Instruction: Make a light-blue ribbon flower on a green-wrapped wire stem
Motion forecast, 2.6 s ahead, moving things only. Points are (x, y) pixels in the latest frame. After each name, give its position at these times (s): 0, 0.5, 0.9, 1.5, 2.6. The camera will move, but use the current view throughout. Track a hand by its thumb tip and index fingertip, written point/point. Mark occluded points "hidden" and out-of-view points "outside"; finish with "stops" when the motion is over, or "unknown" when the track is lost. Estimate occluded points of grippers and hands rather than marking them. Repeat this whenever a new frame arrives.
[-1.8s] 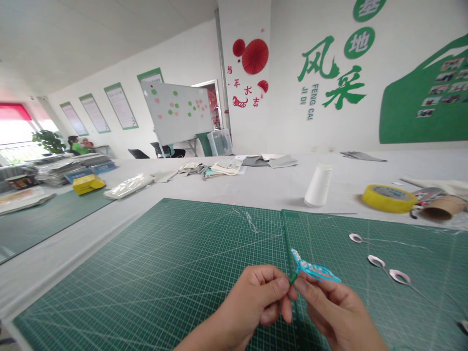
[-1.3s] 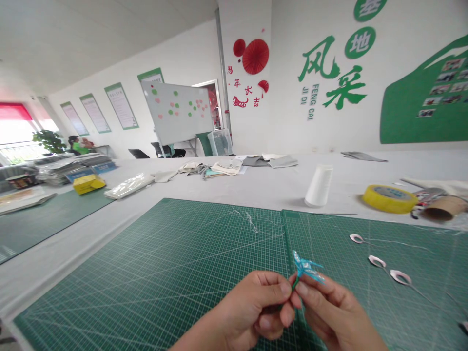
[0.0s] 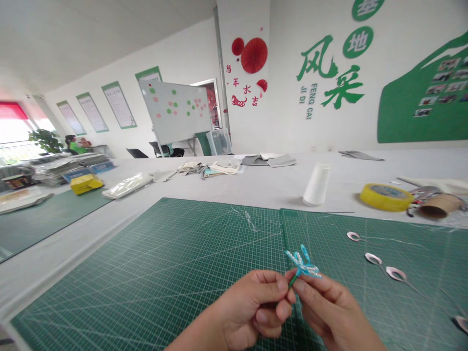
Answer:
left hand: (291, 283)/(290, 298) (293, 281)/(291, 297) (294, 278)/(291, 298) (292, 279)/(292, 300) (293, 287)/(293, 316)
right hand: (292, 279)/(287, 285) (292, 278)/(290, 286) (291, 278)/(291, 289) (290, 279)/(288, 286) (292, 288)/(292, 297)

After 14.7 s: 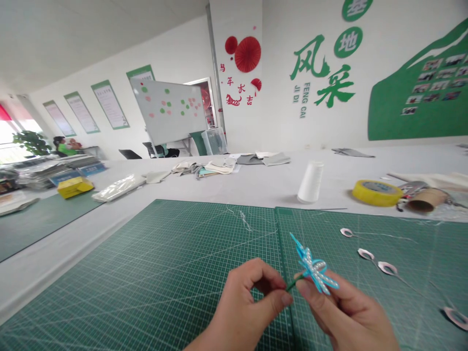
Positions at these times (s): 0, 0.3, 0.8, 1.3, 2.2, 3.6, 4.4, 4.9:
light-blue beaded ribbon flower with green stem: (309, 270) (307, 265) (304, 260) (308, 263) (310, 264) (310, 264) (308, 262) (307, 261)
left hand: (291, 298)/(284, 296) (287, 291)/(282, 292) (282, 284)/(278, 289) (284, 285)/(282, 292) (285, 290)/(277, 300) (300, 301)/(281, 292) (288, 288)/(299, 315) (291, 292)/(304, 338)

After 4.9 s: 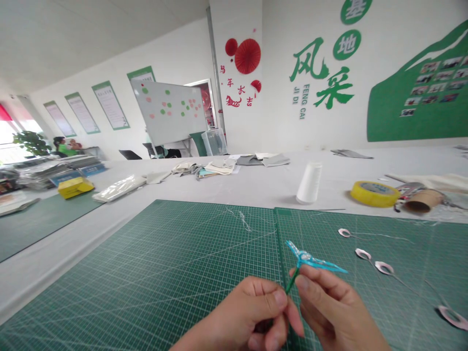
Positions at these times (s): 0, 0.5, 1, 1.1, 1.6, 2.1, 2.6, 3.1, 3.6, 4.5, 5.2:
left hand: (288, 289)/(299, 333) (290, 284)/(278, 297) (289, 283)/(289, 308) (289, 284)/(290, 309) (288, 283)/(294, 315) (294, 291)/(294, 308) (285, 283)/(288, 301) (285, 284)/(290, 306) (285, 283)/(291, 311) (282, 274)/(279, 292) (287, 282)/(282, 298)
right hand: (296, 275)/(295, 276) (293, 272)/(298, 289) (295, 275)/(294, 280) (296, 275)/(294, 279) (295, 274)/(292, 274) (293, 276)/(292, 280) (293, 276)/(293, 286) (291, 277)/(292, 283) (290, 279)/(288, 279) (296, 270)/(296, 286) (294, 272)/(299, 293)

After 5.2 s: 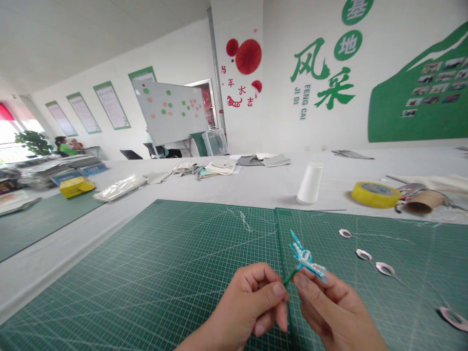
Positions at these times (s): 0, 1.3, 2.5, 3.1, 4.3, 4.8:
light-blue beaded ribbon flower with green stem: (303, 262) (305, 262) (308, 262) (299, 250) (307, 259) (305, 258)
left hand: (288, 282)/(283, 299) (286, 281)/(277, 290) (279, 280)/(278, 288) (276, 269)/(273, 283) (280, 273)/(285, 292) (281, 275)/(289, 297)
right hand: (295, 273)/(299, 293) (296, 269)/(288, 272) (294, 269)/(288, 269) (296, 268)/(290, 272) (295, 271)/(291, 276) (292, 273)/(287, 274)

